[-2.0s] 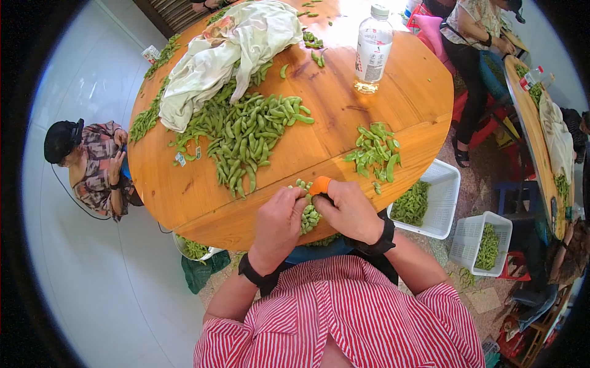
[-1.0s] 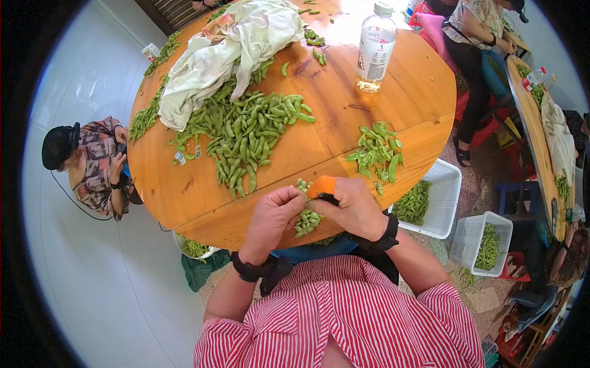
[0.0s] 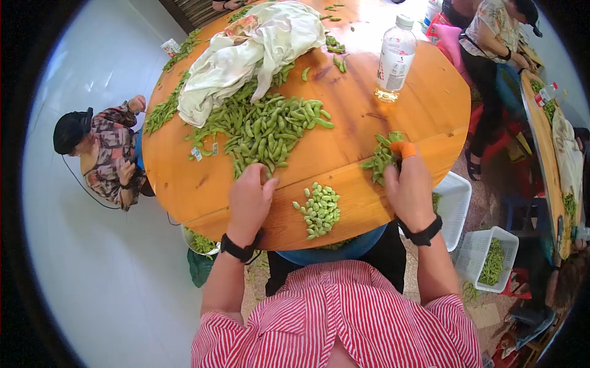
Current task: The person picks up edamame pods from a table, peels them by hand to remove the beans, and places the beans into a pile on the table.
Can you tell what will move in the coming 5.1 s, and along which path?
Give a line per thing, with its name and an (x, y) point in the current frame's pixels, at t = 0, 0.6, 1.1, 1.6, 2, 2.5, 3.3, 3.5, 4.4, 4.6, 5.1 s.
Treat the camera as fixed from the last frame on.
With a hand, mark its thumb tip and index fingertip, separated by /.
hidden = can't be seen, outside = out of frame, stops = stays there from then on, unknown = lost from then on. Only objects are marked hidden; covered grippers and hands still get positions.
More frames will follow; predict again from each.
small black-handled knife: (396, 160) (346, 201) (344, 202) (352, 199) (348, 203) (347, 201) (347, 202) (346, 205) (342, 205) stops
green edamame pod: hidden (270, 179) (328, 203) (331, 202) (327, 196) (329, 199) (328, 204) (326, 208) (323, 203) stops
left hand: (273, 180)/(265, 173) (269, 187)/(264, 183) (314, 202)/(316, 199) (319, 207)/(319, 199) (326, 208)/(324, 195) (326, 209)/(322, 203) (324, 216)/(320, 209) (322, 219)/(318, 212) (322, 214)/(320, 202) (323, 211)/(322, 204) (320, 205)/(319, 210)
right hand: (394, 166)/(397, 150) (346, 203)/(346, 197) (334, 204)/(333, 194) (345, 202)/(341, 188) (341, 205)/(344, 202) (342, 204)/(345, 202) (337, 206)/(333, 202) (336, 211)/(330, 208) (333, 208)/(328, 206) stops

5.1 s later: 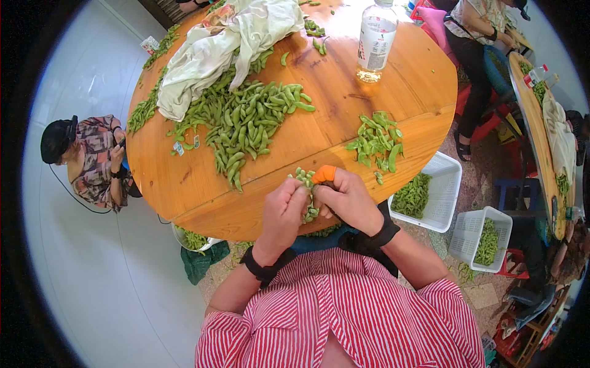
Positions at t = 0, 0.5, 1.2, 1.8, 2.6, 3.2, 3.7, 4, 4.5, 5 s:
small black-handled knife: (326, 185) (326, 193) (322, 181) (314, 185) (322, 185) (328, 178) (331, 177) (337, 173) (397, 148) hidden
left hand: (303, 190)/(303, 195) (298, 187)/(302, 193) (296, 190)/(300, 189) (293, 187)/(291, 186) (299, 186)/(303, 182) (302, 189)/(304, 182) (301, 191)/(307, 187) (290, 191)/(299, 184) (275, 200)/(275, 184) (259, 178)/(257, 164)
right hand: (318, 188)/(313, 189) (311, 187)/(309, 193) (312, 182)/(319, 178) (308, 188)/(321, 182) (309, 190)/(319, 185) (314, 182)/(323, 184) (312, 180)/(317, 183) (318, 180)/(328, 174) (391, 150)/(391, 133) (323, 188)/(322, 182)

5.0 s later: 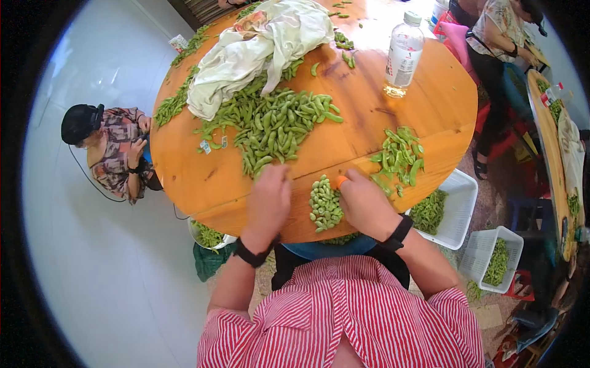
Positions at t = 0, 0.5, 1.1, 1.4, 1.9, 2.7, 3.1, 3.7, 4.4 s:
green edamame pod: hidden (261, 164) (320, 192) (332, 190) (332, 190) (336, 196) (337, 192) stops
left hand: (286, 182)/(286, 168) (261, 163)/(256, 157) (323, 194)/(320, 188) (327, 197)/(325, 191) (329, 197)/(327, 188) (330, 203)/(328, 192) (334, 200)/(331, 190) (322, 184)/(330, 188) (325, 197)/(330, 182)

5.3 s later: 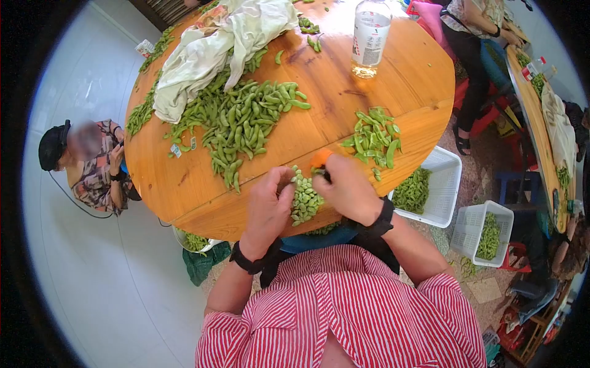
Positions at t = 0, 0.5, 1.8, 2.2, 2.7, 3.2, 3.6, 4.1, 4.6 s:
small black-handled knife: (322, 172) hidden (317, 187) (323, 184) (324, 184) (324, 183) (323, 185) (320, 181) (315, 182)
green edamame pod: hidden hidden (292, 181) (303, 184) (307, 185) (309, 186) (305, 190) (302, 184) (303, 182)
left hand: (291, 186)/(291, 175) (245, 184)/(242, 175) (282, 184)/(288, 181) (295, 186)/(298, 184) (301, 192)/(299, 185) (306, 190)/(301, 187) (300, 188)/(298, 186) (296, 185)/(300, 180) (296, 193)/(299, 187)
right hand: (317, 176)/(323, 170) (374, 145)/(373, 125) (308, 191)/(301, 184) (316, 189)/(316, 188) (315, 189)/(316, 183) (319, 186)/(316, 185) (317, 185)/(317, 187) (314, 182)/(321, 180) (308, 188)/(318, 181)

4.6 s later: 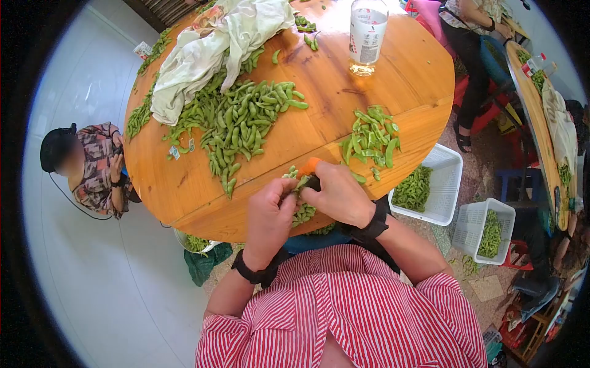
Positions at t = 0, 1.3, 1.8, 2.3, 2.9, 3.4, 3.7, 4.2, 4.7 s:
small black-handled knife: (313, 183) (318, 181) (333, 176) hidden hidden hidden (307, 187) (313, 191) hidden
green edamame pod: (301, 183) (300, 184) (313, 182) hidden hidden hidden hidden hidden hidden
green edamame pod: hidden hidden hidden hidden (238, 176) (232, 173) (282, 188) (298, 190) (302, 195)
left hand: (294, 194)/(297, 188) (291, 195)/(291, 188) (297, 200)/(296, 187) (235, 181)/(227, 170) (236, 178)/(231, 173) (232, 176)/(226, 171) (281, 194)/(277, 185) (295, 196)/(290, 191) (298, 198)/(295, 195)
right hand: (306, 189)/(316, 182) (309, 185)/(312, 174) (323, 183)/(324, 171) (367, 141)/(373, 134) (331, 161)/(332, 156) (320, 175)/(319, 166) (306, 192)/(298, 181) (311, 193)/(305, 180) (314, 193)/(317, 188)

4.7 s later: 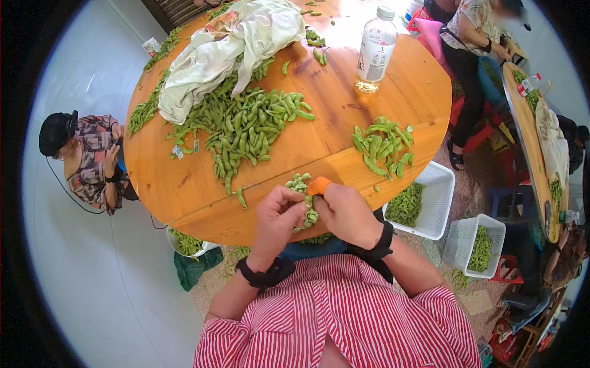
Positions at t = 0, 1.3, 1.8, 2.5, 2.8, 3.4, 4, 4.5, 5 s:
small black-handled knife: hidden (324, 189) (322, 197) (375, 166) (392, 159) (323, 202) stops
green edamame pod: (242, 198) (242, 198) (242, 198) (243, 195) (243, 195) (297, 198) (308, 203) stops
left hand: (303, 203)/(300, 201) (292, 186)/(304, 188) (297, 190)/(302, 202) (257, 189)/(257, 185) (243, 201)/(236, 197) (291, 204)/(289, 198) (304, 210)/(301, 206) (298, 208)/(300, 207) (306, 206)/(304, 204)
right hand: (319, 199)/(321, 195) (311, 193)/(313, 188) (309, 199)/(314, 192) (366, 168)/(372, 164) (386, 160)/(390, 144) (317, 204)/(313, 192) (318, 205)/(318, 196) stops

